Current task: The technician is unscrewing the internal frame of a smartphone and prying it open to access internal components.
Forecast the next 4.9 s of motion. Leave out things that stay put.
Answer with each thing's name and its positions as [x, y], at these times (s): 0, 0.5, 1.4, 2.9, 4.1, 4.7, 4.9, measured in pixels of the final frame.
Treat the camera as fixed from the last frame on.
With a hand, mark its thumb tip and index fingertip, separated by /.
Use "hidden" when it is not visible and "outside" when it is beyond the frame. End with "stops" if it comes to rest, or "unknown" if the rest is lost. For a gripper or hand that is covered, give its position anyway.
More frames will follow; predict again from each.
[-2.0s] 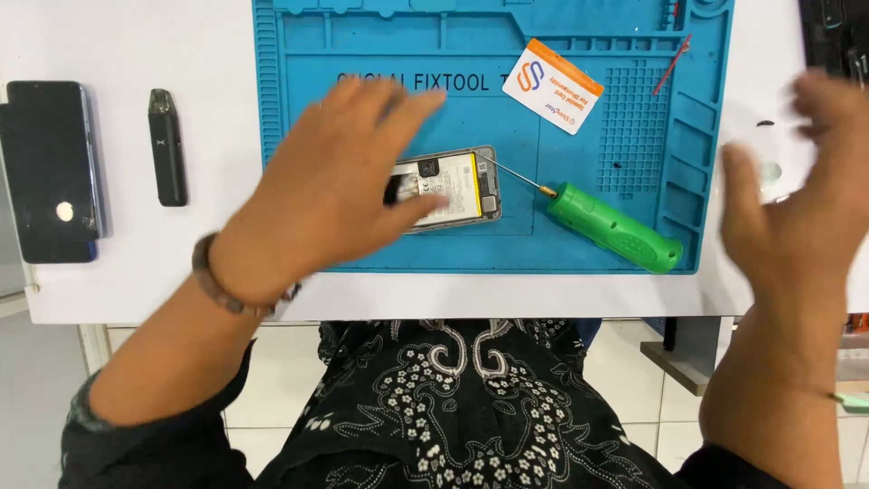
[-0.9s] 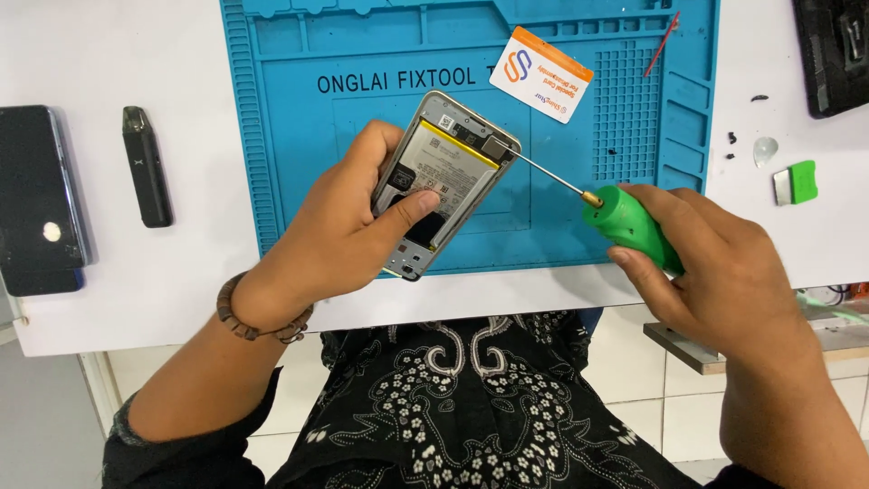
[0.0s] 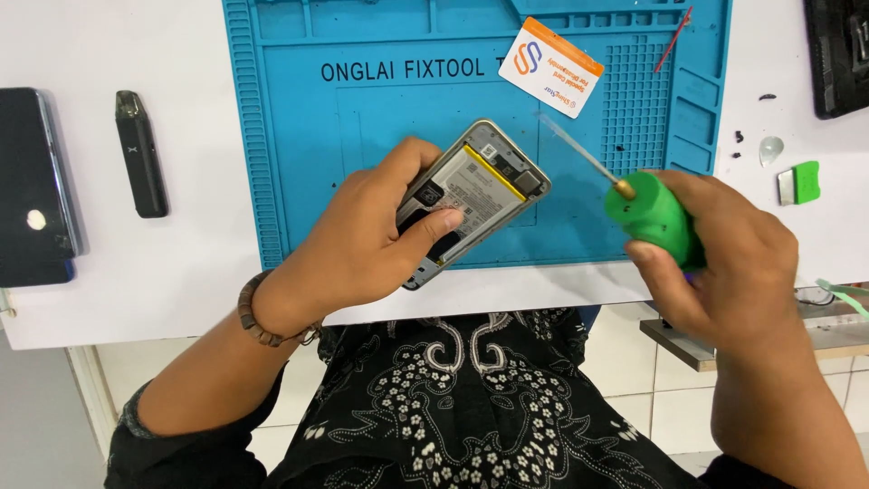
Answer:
opened smartphone with exposed battery: [459, 204] [494, 258] [421, 155] [422, 159] [423, 163] [433, 177] [435, 180]
green electric rotary tool: [654, 220] [626, 188] [610, 232] [593, 231] [588, 229] [579, 225] [574, 223]
left hand: [459, 215]/[452, 186] [450, 246]/[502, 198] [439, 195]/[389, 122] [441, 198]/[394, 124] [441, 198]/[397, 128] [452, 210]/[422, 155] [454, 212]/[428, 159]
right hand: [636, 235]/[652, 180] [588, 209]/[598, 154] [588, 254]/[590, 193] [573, 248]/[579, 199] [572, 249]/[578, 200] [564, 244]/[578, 193] [560, 240]/[574, 191]

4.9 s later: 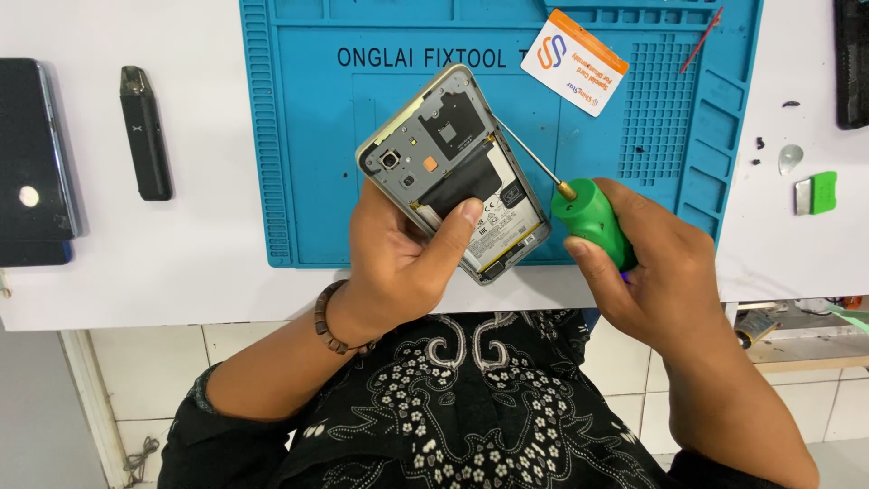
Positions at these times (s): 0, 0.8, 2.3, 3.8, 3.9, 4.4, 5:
opened smartphone with exposed battery: [454, 174] [459, 200] [468, 192] [354, 112] stops
green electric rotary tool: [593, 224] [600, 216] [662, 174] [630, 241] [625, 242] [596, 247] [595, 245]
left hand: [471, 208]/[447, 151] [469, 221]/[458, 162] [267, 175]/[451, 126] [426, 168]/[342, 78] [424, 167]/[344, 75] [412, 156]/[328, 63] [411, 162]/[340, 73]
right hand: [574, 240]/[591, 191] [580, 235]/[598, 182] [609, 191]/[630, 126] [609, 263]/[620, 203] [605, 264]/[615, 204] [579, 273]/[584, 212] [581, 273]/[583, 218]

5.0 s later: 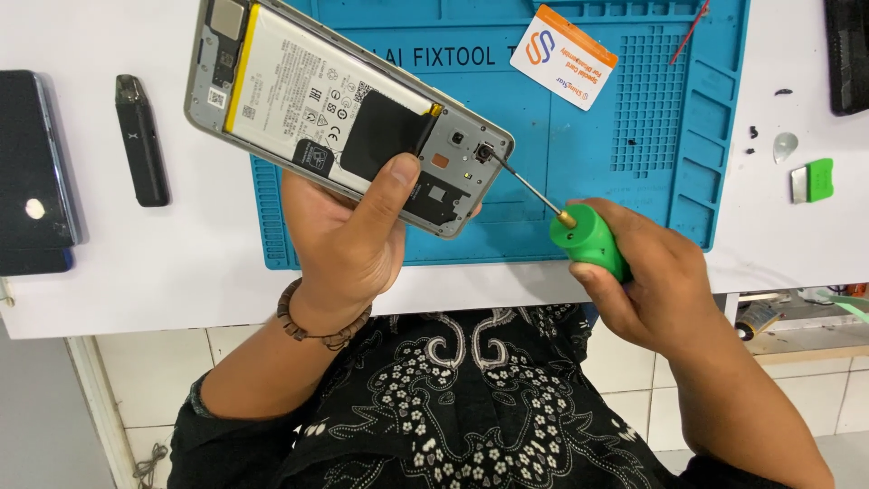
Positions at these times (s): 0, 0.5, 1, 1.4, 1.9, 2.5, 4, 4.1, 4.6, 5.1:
opened smartphone with exposed battery: [348, 114] [323, 183] [285, 236] [303, 209] [309, 195] [297, 172] [339, 134] [376, 142] [454, 212] [466, 192]
green electric rotary tool: [591, 240] [561, 248] [575, 249] [546, 255] [540, 243] [547, 237] [555, 255] [583, 247] [631, 228] [673, 243]
left hand: [403, 162]/[331, 76] [416, 193]/[290, 144] [396, 222]/[255, 197] [412, 208]/[264, 181] [408, 196]/[264, 165] [398, 182]/[261, 138] [412, 185]/[330, 116] [415, 194]/[378, 113] [463, 220]/[462, 142] [461, 206]/[514, 127]
right hand: [577, 269]/[578, 214] [553, 270]/[547, 225] [572, 254]/[547, 213] [546, 278]/[527, 231] [535, 258]/[523, 216] [538, 255]/[535, 207] [555, 263]/[527, 218] [585, 260]/[559, 208] [614, 252]/[620, 190] [707, 243]/[661, 170]

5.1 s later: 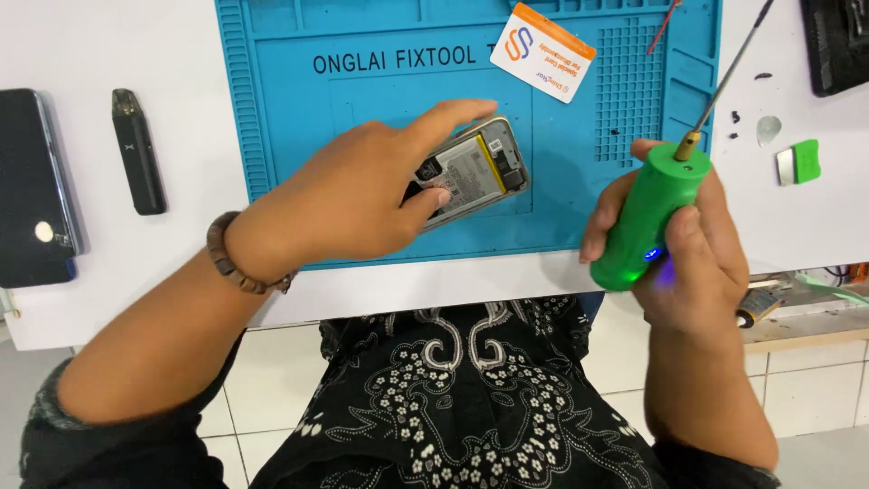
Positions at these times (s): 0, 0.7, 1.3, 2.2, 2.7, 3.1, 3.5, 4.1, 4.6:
green electric rotary tool: [649, 217] [529, 380] [522, 379] [495, 373] [504, 359] [505, 344] [503, 335] stops
left hand: [442, 193]/[489, 112] [487, 217]/[513, 126] [553, 300]/[538, 330] [528, 293]/[524, 319] [533, 283]/[532, 311] [530, 273]/[526, 304] [529, 265]/[527, 297] stops
right hand: [680, 214]/[635, 146] [550, 378]/[515, 334] [557, 273]/[557, 273] [547, 225]/[543, 231] [539, 244]/[544, 250] [541, 220]/[541, 221] [544, 201]/[538, 204] [527, 220]/[520, 223] [537, 197]/[536, 202]

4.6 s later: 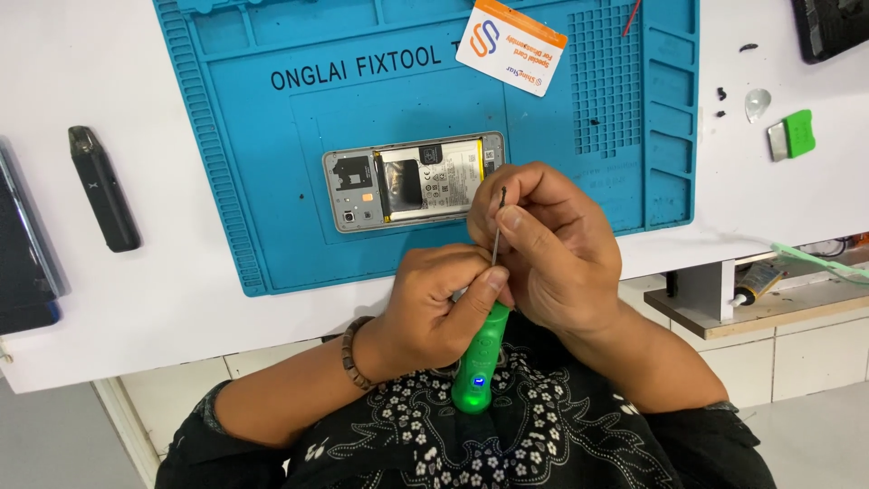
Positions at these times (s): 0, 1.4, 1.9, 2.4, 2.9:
green electric rotary tool: [481, 350] [490, 343] [489, 334] stops
left hand: [500, 274]/[504, 304] [481, 263]/[500, 293] [478, 257]/[492, 285] [486, 256]/[502, 287] [485, 254]/[497, 284]
right hand: [506, 209]/[506, 214] [780, 52]/[775, 58] [753, 76]/[748, 76] [733, 79]/[734, 82] [603, 113]/[606, 118]

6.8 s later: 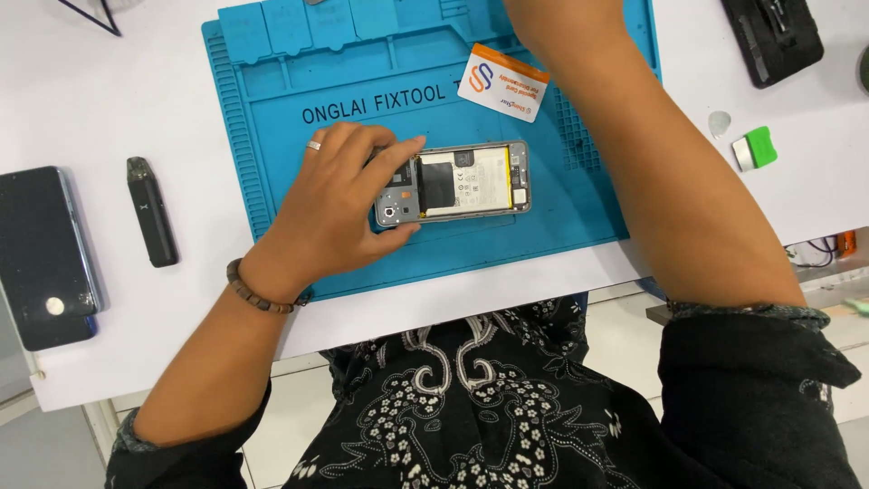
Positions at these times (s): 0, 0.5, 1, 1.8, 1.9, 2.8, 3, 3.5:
opened smartphone with exposed battery: [451, 183] [446, 182] [441, 186] [432, 186] [430, 184] [435, 187] stops
grey precision screwdriver: hidden hidden [424, 92] [428, 130] [431, 137] [430, 138] [442, 133] [437, 136]
left hand: [418, 225]/[419, 143] [403, 233]/[396, 122] [365, 161]/[380, 141] [362, 158]/[378, 145] [362, 157]/[378, 146] [363, 157]/[382, 146] [368, 165]/[383, 150] [406, 246]/[401, 140]

